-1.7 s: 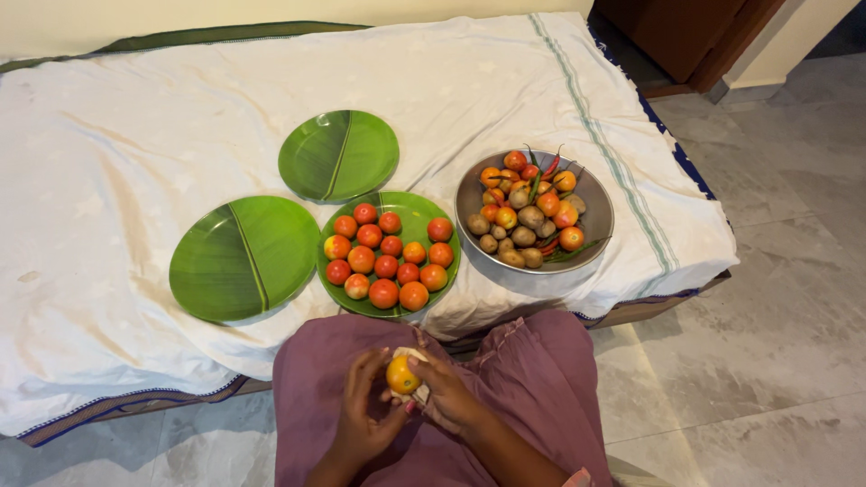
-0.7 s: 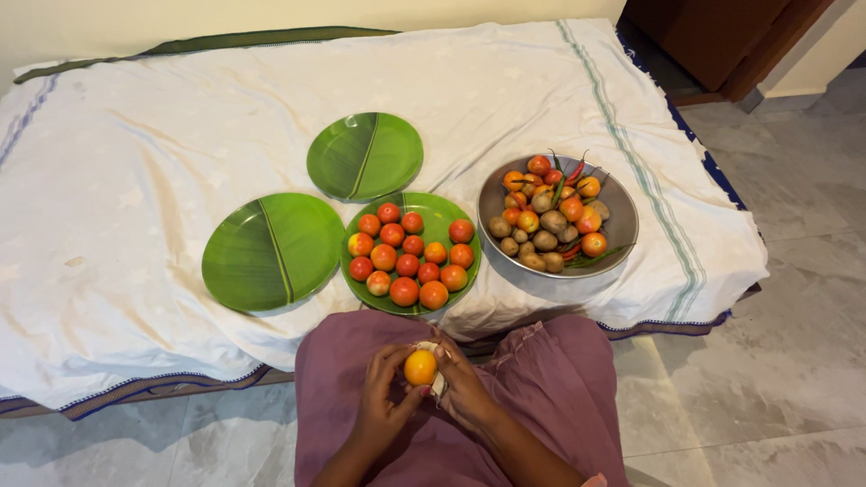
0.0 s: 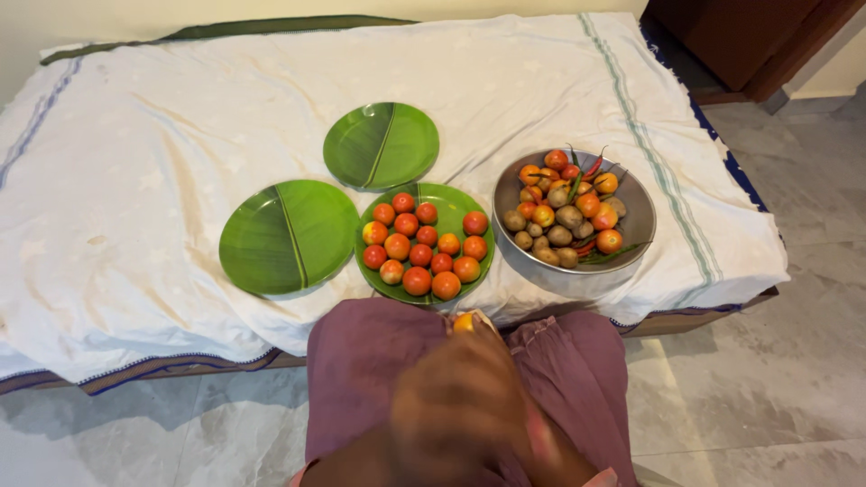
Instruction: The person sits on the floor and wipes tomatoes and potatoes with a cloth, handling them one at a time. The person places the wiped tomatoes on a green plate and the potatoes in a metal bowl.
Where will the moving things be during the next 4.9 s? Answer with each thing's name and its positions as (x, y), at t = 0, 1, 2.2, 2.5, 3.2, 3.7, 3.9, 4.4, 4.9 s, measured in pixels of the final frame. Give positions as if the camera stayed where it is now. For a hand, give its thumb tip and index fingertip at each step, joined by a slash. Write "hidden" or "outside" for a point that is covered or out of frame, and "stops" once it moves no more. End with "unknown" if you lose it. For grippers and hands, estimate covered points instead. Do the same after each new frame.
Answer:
yellow-orange tomato: (464, 323) (457, 334) (426, 333) (419, 339) (420, 347) (424, 337) (421, 339) (424, 339) (428, 336)
small off-white wiping cloth: (482, 321) (468, 348) (451, 340) (450, 342) (441, 335) (449, 343) (450, 343) (445, 332) (452, 340)
left hand: (518, 392)/(514, 372) (597, 452)/(602, 409) (432, 355)/(418, 320) (432, 358)/(417, 323) (432, 367)/(422, 332) (431, 359)/(416, 324) (431, 361)/(415, 325) (428, 363)/(415, 329) (426, 358)/(423, 325)
right hand: (474, 316)/(464, 314) (470, 319)/(459, 316) (453, 329)/(435, 321) (444, 336)/(436, 324) (437, 340)/(428, 324) (454, 329)/(432, 323) (450, 327)/(431, 320) (436, 339)/(430, 317) (445, 332)/(437, 324)

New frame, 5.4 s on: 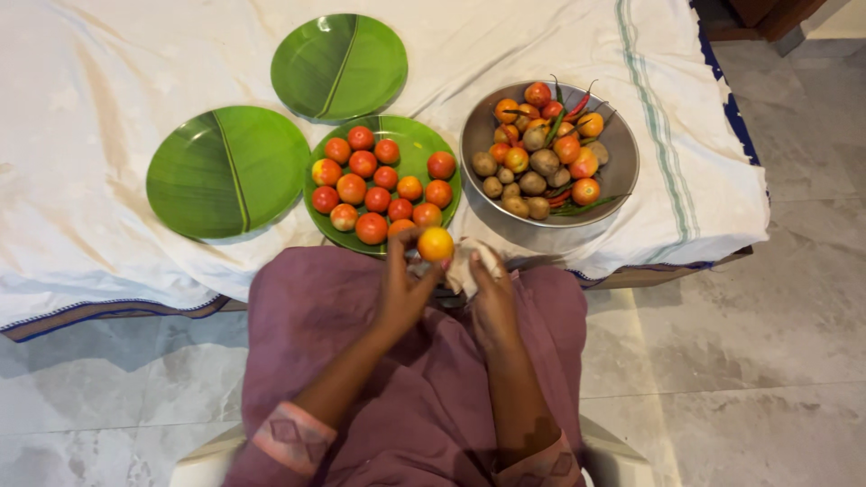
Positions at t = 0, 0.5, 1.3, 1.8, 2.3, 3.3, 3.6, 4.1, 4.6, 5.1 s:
yellow-orange tomato: (434, 245) (416, 153) (424, 153) (423, 156) (415, 161) (396, 173) stops
orange-red tomato: (583, 162) (583, 162) (583, 162) (583, 162) (583, 162) (590, 161) (593, 161) (426, 272) (413, 332) (393, 314)
small off-white wiping cloth: (470, 265) (509, 254) (505, 255) (504, 254) (505, 254) (569, 267) (561, 269) (533, 297) (490, 331) (410, 296)
left hand: (441, 263)/(423, 234) (421, 165)/(404, 138) (420, 172)/(416, 140) (423, 171)/(416, 141) (424, 154)/(422, 152) (594, 163)/(602, 148) (584, 165)/(597, 141) (444, 287)/(423, 254) (411, 334)/(411, 315) (397, 341)/(378, 300)
right hand: (476, 251)/(464, 237) (512, 241)/(504, 228) (507, 243)/(498, 229) (504, 242)/(494, 231) (507, 241)/(497, 228) (593, 255)/(578, 242) (584, 259)/(572, 247) (553, 285)/(536, 276) (502, 307)/(477, 308) (418, 286)/(396, 286)

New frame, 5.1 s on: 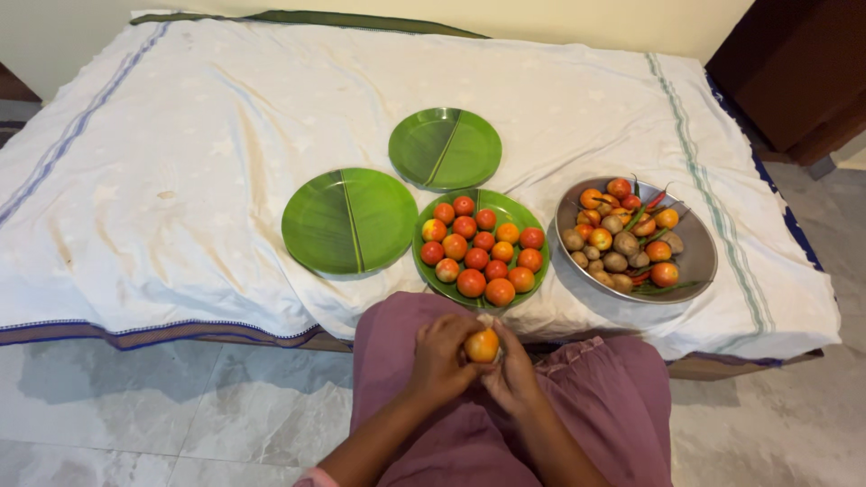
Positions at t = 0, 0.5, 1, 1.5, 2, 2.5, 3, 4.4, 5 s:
orange-red tomato: (482, 345) (459, 344) (467, 347) (468, 335) (469, 336) (472, 346) (481, 347) (474, 336) (465, 329)
small off-white wiping cloth: (491, 333) (474, 338) (483, 334) (483, 332) (481, 333) (481, 329) (480, 372) (476, 320) (481, 332)
left hand: (489, 368)/(478, 328) (453, 356)/(459, 327) (474, 371)/(465, 331) (458, 352)/(464, 318) (456, 356)/(465, 322) (479, 365)/(473, 329) (476, 370)/(478, 344) (470, 359)/(471, 319) (472, 351)/(465, 315)
right hand: (500, 324)/(479, 323) (452, 348)/(466, 318) (468, 341)/(462, 323) (458, 344)/(472, 317) (456, 346)/(474, 314) (482, 334)/(466, 325) (496, 327)/(462, 327) (494, 323)/(470, 320) (486, 326)/(467, 319)

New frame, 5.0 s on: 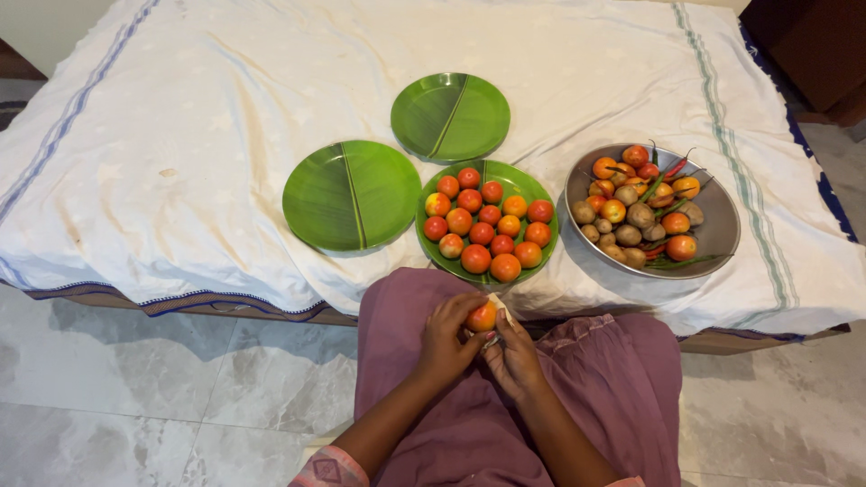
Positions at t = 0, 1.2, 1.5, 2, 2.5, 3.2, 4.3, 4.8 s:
left hand: (489, 335)/(483, 299) (485, 337)/(486, 307) (479, 317)/(475, 294) (484, 327)/(475, 303) (487, 344)/(490, 302) (489, 329)/(472, 292) (482, 337)/(486, 301) (486, 340)/(486, 304)

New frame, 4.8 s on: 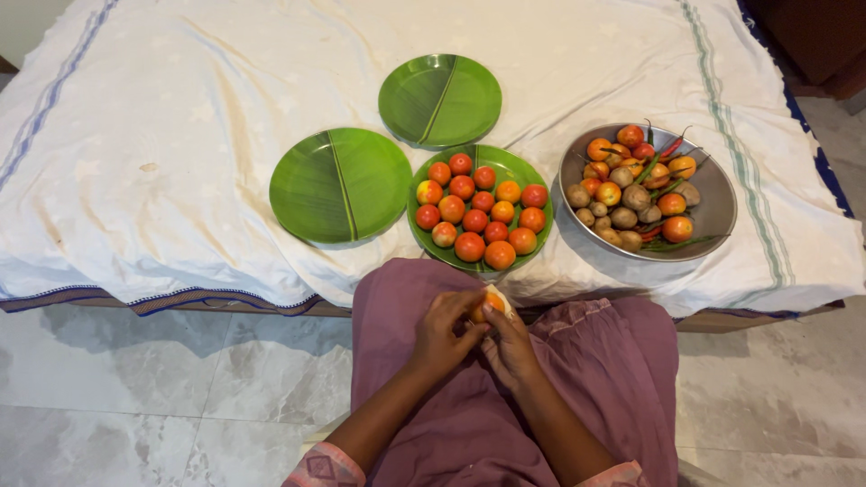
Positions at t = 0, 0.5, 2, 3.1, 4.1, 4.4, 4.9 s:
left hand: (483, 327)/(481, 290) (480, 315)/(466, 282) (479, 335)/(471, 288) (479, 334)/(479, 300) stops
right hand: (489, 305)/(480, 290) (493, 305)/(480, 292) (470, 323)/(474, 294) (472, 324)/(476, 295) (481, 319)/(482, 294) (480, 318)/(481, 296) (471, 323)/(489, 288)

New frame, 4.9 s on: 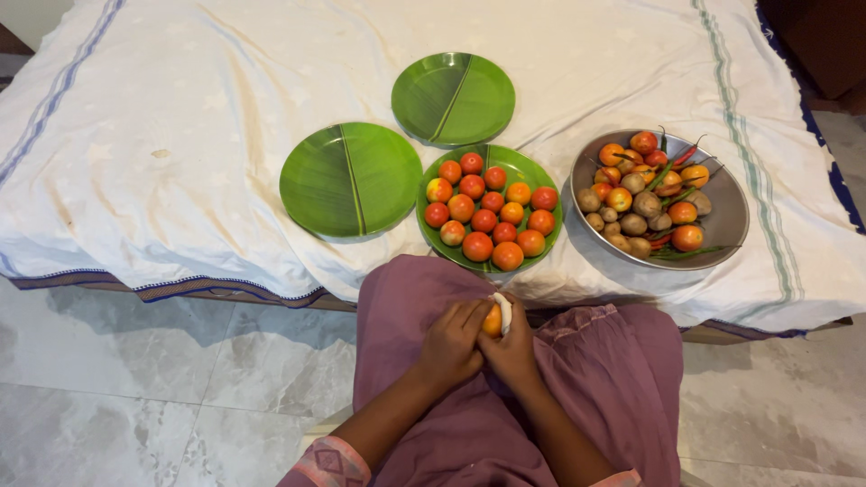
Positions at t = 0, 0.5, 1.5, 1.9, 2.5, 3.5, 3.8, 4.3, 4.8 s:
left hand: (479, 339)/(490, 300) (494, 341)/(495, 302) (485, 341)/(497, 308) (485, 343)/(498, 306) (481, 343)/(496, 309) (477, 342)/(495, 303) (484, 344)/(495, 311) (500, 347)/(496, 304) (502, 343)/(486, 301)
right hand: (477, 328)/(496, 293) (490, 320)/(485, 305) (485, 328)/(483, 302) (484, 325)/(487, 300) (484, 328)/(490, 300) (477, 326)/(493, 296) (484, 330)/(487, 302) (508, 311)/(490, 304) (510, 306)/(488, 304)

